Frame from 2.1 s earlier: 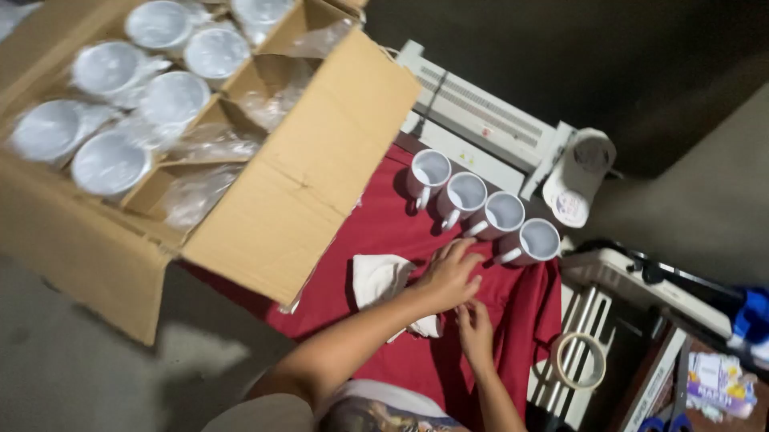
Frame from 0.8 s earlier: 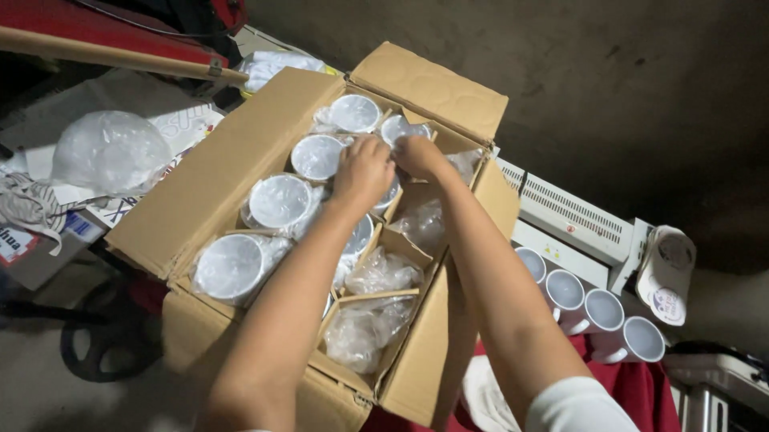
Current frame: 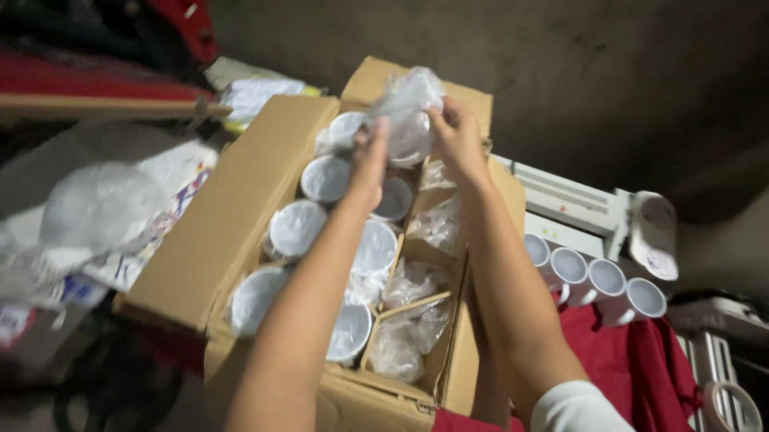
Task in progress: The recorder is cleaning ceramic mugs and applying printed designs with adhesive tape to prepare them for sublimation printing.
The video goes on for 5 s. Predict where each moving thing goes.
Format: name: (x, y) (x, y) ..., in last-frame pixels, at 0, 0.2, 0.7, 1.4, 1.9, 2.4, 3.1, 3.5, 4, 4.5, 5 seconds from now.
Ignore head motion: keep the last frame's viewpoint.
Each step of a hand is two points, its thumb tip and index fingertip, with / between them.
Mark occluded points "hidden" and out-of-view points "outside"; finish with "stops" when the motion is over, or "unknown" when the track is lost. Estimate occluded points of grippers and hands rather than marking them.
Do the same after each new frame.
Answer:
white ceramic mug: (405, 130) (378, 128) (376, 129) (373, 105) (382, 111) (394, 161) (378, 121) (411, 113) (509, 132) (491, 141) (496, 137)
clear plastic mug bag: (407, 106) (375, 104) (378, 110) (375, 97) (384, 104) (400, 146) (383, 99) (418, 92) (443, 124) (411, 135) (419, 155)
left hand: (390, 125)/(366, 123) (346, 111)/(370, 105) (336, 110)/(370, 108) (330, 120)/(362, 106) (326, 103)/(368, 104) (359, 117)/(389, 131) (333, 99)/(341, 75) (404, 130)/(399, 96) (413, 137)/(417, 130) (409, 174)/(409, 167) (410, 143)/(407, 143)
right hand: (425, 109)/(420, 111) (418, 100)/(405, 113) (432, 113)/(425, 122) (423, 117)/(417, 121) (430, 111)/(427, 111) (426, 120)/(424, 115) (408, 111)/(384, 112) (439, 123)/(427, 117) (508, 160)/(500, 152) stops

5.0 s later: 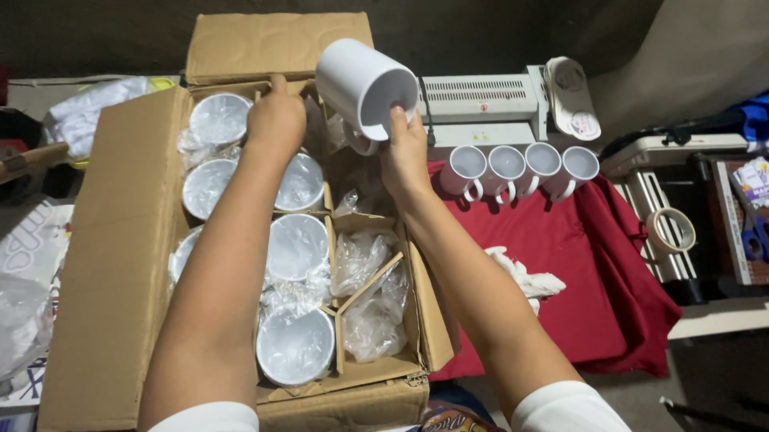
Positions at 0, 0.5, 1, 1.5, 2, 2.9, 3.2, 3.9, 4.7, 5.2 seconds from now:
white ceramic mug: (367, 88) (367, 80) (493, 135) (529, 177) (551, 234) (592, 211) (578, 234) (571, 233) (578, 234) (557, 242)
clear plastic mug bag: (311, 120) (320, 131) (336, 150) hidden hidden hidden hidden hidden hidden hidden
white wiping cloth: (526, 280) (526, 280) (526, 280) (516, 282) (599, 240) (631, 259) (638, 234) (610, 285) (628, 289) (585, 296)
left hand: (292, 111)/(291, 110) (311, 118)/(310, 103) (467, 210)/(464, 189) (533, 186)/(519, 202) (554, 234)/(532, 242) (600, 251)/(585, 242) (601, 228)/(538, 204) (572, 240)/(516, 217) (530, 235)/(536, 219) (580, 236)/(532, 221)
right hand: (397, 107)/(387, 94) (399, 108)/(388, 98) (511, 172)/(495, 157) (496, 312)/(487, 276) (597, 229)/(578, 230) (650, 210)/(574, 207) (572, 305)/(551, 247) (640, 243)/(554, 228) (646, 241)/(574, 228) (566, 262)/(533, 248)

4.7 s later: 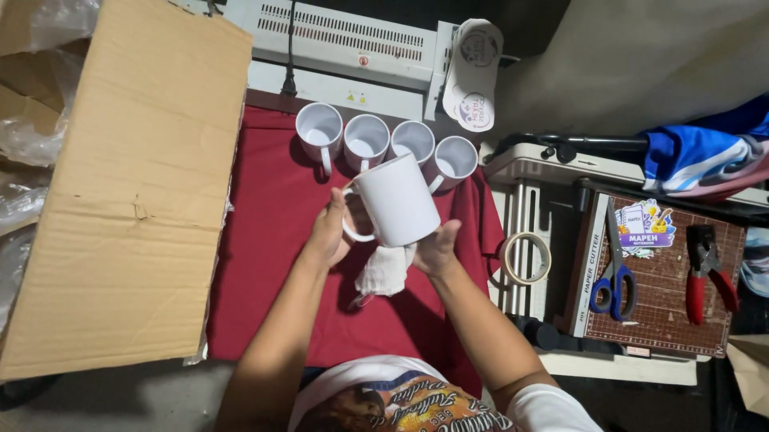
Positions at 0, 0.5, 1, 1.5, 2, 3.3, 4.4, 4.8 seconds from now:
white ceramic mug: (398, 200) (373, 205) (373, 198) (312, 187) (318, 190) (359, 199) (360, 221) (360, 222)
white wiping cloth: (386, 271) (365, 269) (384, 286) (409, 228) (423, 203) (377, 270) (407, 215) (409, 185)
left hand: (337, 188)/(372, 174) (370, 199)/(349, 173) (347, 197)/(352, 171) (262, 182)/(315, 163) (267, 184)/(316, 167) (344, 198)/(343, 175) (369, 228)/(341, 186) (351, 224)/(345, 186)
right hand: (458, 224)/(396, 192) (375, 229)/(369, 208) (406, 236)/(375, 202) (444, 220)/(430, 191) (456, 225)/(442, 217) (384, 250)/(372, 226) (435, 177)/(398, 170) (432, 208)/(410, 195)

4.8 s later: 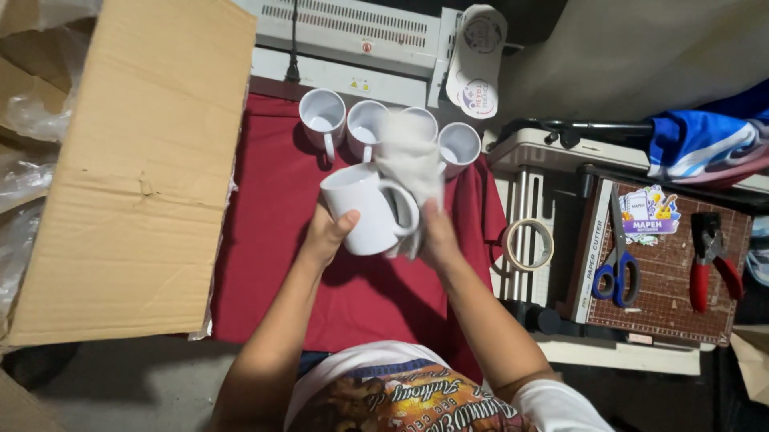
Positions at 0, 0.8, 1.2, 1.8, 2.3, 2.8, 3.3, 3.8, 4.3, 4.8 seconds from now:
white ceramic mug: (362, 210) (391, 192) (388, 210) (389, 221) (384, 217) (349, 188) (366, 205) (358, 218) (310, 206) (368, 221)
white wiping cloth: (411, 174) (437, 173) (414, 158) (404, 171) (421, 197) (421, 189) (405, 218) (402, 196) (367, 244) (384, 299)
left hand: (353, 211)/(347, 174) (391, 208)/(378, 189) (334, 187)/(353, 206) (379, 231)/(379, 202) (350, 201)/(389, 198) (306, 179)/(353, 179) (324, 193)/(371, 189) (366, 217)/(345, 194) (268, 192)/(315, 188) (343, 198)/(369, 213)
right hand: (433, 198)/(411, 185) (445, 184)/(419, 170) (442, 171)/(396, 165) (424, 159)/(399, 159) (417, 151)/(394, 159) (438, 176)/(421, 170) (405, 178)/(382, 187) (416, 168)/(395, 167) (354, 251)/(361, 235) (398, 235)/(412, 206)

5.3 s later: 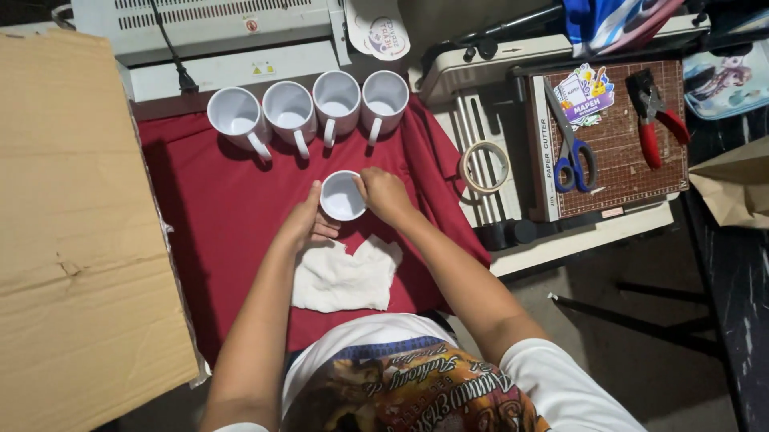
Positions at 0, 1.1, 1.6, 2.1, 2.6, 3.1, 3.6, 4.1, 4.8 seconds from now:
roll of masking tape: (484, 167) (492, 178) (485, 168) (425, 162) (414, 173) (397, 179) (373, 178) (376, 201) (355, 200)
blue-handled scissors: (568, 144) (568, 144) (568, 144) (568, 144) (579, 141) (614, 155) (455, 150) (389, 143) (436, 160)
left hand: (315, 182)/(337, 218) (508, 217)/(511, 199) (505, 193)/(504, 181) (439, 164)/(439, 155) (433, 162)/(435, 157) (397, 150)/(406, 145) (370, 164)/(377, 153) (367, 176)/(371, 168) (339, 170)/(345, 160)
right hand: (354, 177)/(363, 181) (537, 188)/(541, 181) (532, 175)/(535, 167) (454, 160)/(457, 155) (584, 164)/(601, 147) (615, 178)/(635, 157) (433, 184)/(437, 160) (379, 174)/(388, 161) (424, 203)/(438, 170)

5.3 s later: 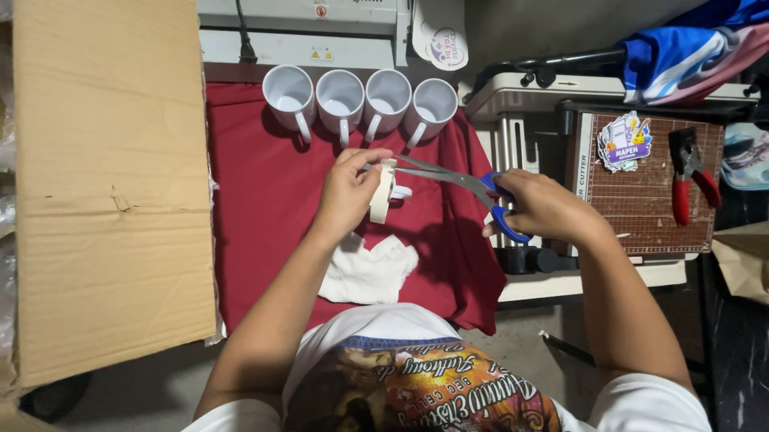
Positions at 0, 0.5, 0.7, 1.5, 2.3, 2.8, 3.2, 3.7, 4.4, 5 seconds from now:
roll of masking tape: (382, 193) (390, 195) (393, 195) (397, 199) (401, 203) (387, 196) (401, 202) (391, 200) (395, 204) (383, 172)
blue-handled scissors: (478, 188) (473, 181) (474, 180) (478, 179) (481, 176) (506, 157) (425, 162) (415, 148) (414, 150) (501, 175)
left hand: (379, 166)/(389, 154) (388, 169)/(396, 159) (388, 169)/(396, 155) (392, 173)/(400, 159) (395, 176)/(403, 164) (386, 170)/(392, 149) (398, 169)/(404, 162) (393, 169)/(391, 150) (392, 168)/(394, 167) (395, 156)/(394, 134)
right hand: (487, 234)/(502, 197) (490, 217)/(490, 181) (494, 210)/(487, 174) (492, 214)/(487, 173) (504, 207)/(494, 168) (483, 198)/(501, 173) (403, 181)/(416, 162) (412, 175)/(420, 158) (411, 178)/(418, 166) (506, 225)/(532, 186)

